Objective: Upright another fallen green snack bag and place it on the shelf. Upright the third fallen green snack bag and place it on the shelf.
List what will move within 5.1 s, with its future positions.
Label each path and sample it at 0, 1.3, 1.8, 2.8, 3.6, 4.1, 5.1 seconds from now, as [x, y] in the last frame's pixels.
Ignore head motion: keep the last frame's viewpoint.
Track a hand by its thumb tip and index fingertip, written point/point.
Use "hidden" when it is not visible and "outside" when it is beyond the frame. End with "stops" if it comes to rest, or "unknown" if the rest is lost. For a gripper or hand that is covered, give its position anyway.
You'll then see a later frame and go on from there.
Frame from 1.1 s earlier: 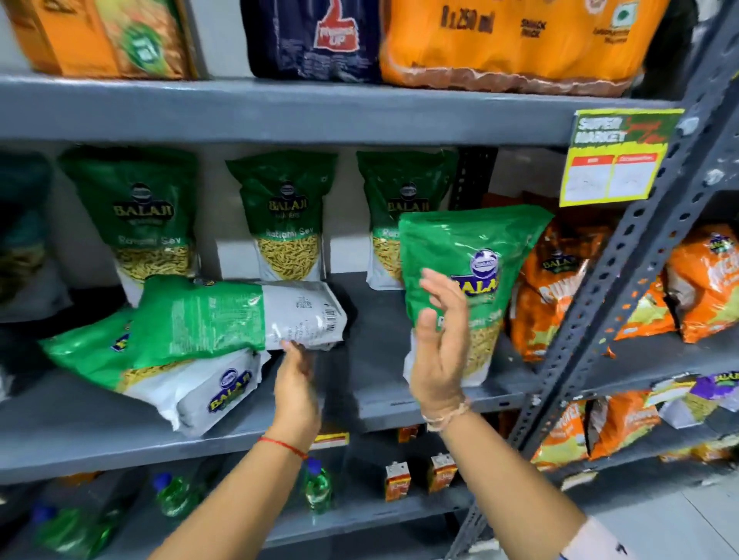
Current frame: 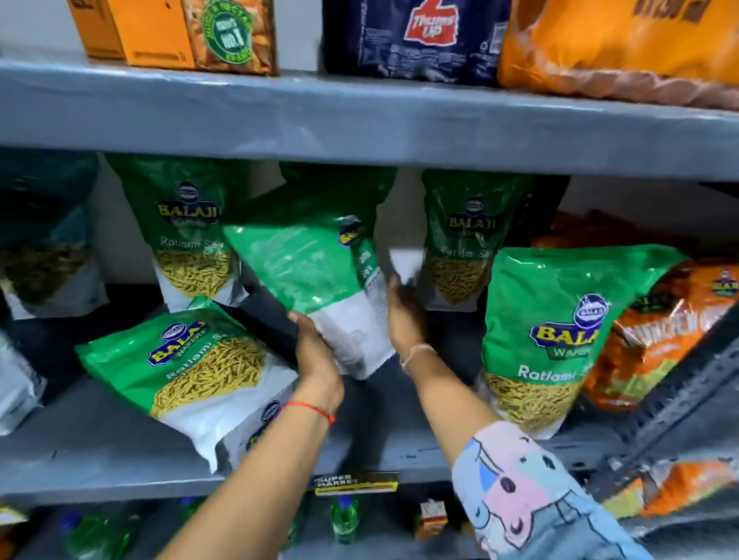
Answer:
green Balaji Ratlami Sev bag: [323, 283] [367, 286] [380, 320] [389, 335] stops
green Balaji Ratlami Sev bag: [196, 375] [196, 375] [196, 375] [202, 386] [208, 298] [221, 301] [144, 330]
left hand: [299, 306]/[325, 308] [314, 299]/[337, 299] [335, 361]/[338, 351] [142, 382]/[147, 409] [207, 381]/[201, 347] [191, 403]/[192, 356] [116, 441]/[118, 389]
right hand: [391, 277]/[383, 289] [388, 350]/[401, 328] [406, 382]/[404, 367] [241, 352]/[253, 334] [249, 312]/[263, 314] [234, 377]/[258, 345] [161, 422]/[198, 388]

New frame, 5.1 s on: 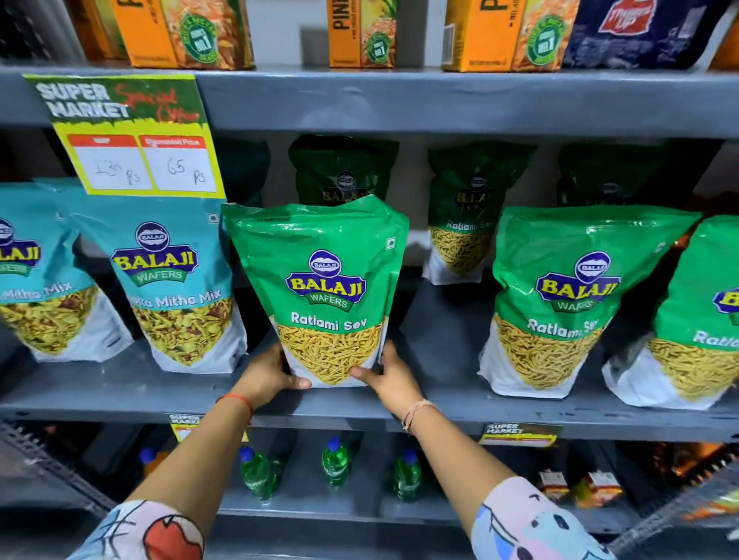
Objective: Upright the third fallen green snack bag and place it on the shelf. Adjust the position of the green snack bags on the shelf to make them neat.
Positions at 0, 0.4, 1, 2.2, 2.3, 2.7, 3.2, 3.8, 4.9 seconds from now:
green Balaji Ratlami Sev bag: [566, 300] [566, 300] [566, 300] [498, 302] [499, 302] [508, 304] [511, 303] [516, 305] [516, 305]
green Balaji Ratlami Sev bag: [699, 323] [699, 323] [699, 323] [699, 323] [699, 323] [699, 323] [699, 323] [699, 323] [681, 312]
left hand: [310, 384]/[300, 344] [265, 293]/[275, 283] [253, 288]/[273, 282] [471, 386]/[451, 342] [461, 366]/[441, 328] [439, 288]/[443, 278] [432, 282]/[440, 277] [638, 395]/[603, 360] [640, 270]/[630, 259]
right hand: [349, 370]/[366, 346] [386, 272]/[376, 269] [382, 293]/[390, 273] [499, 379]/[507, 345] [513, 364]/[521, 325] [573, 271]/[561, 269] [578, 271]/[567, 268] [710, 379]/[738, 347] outside

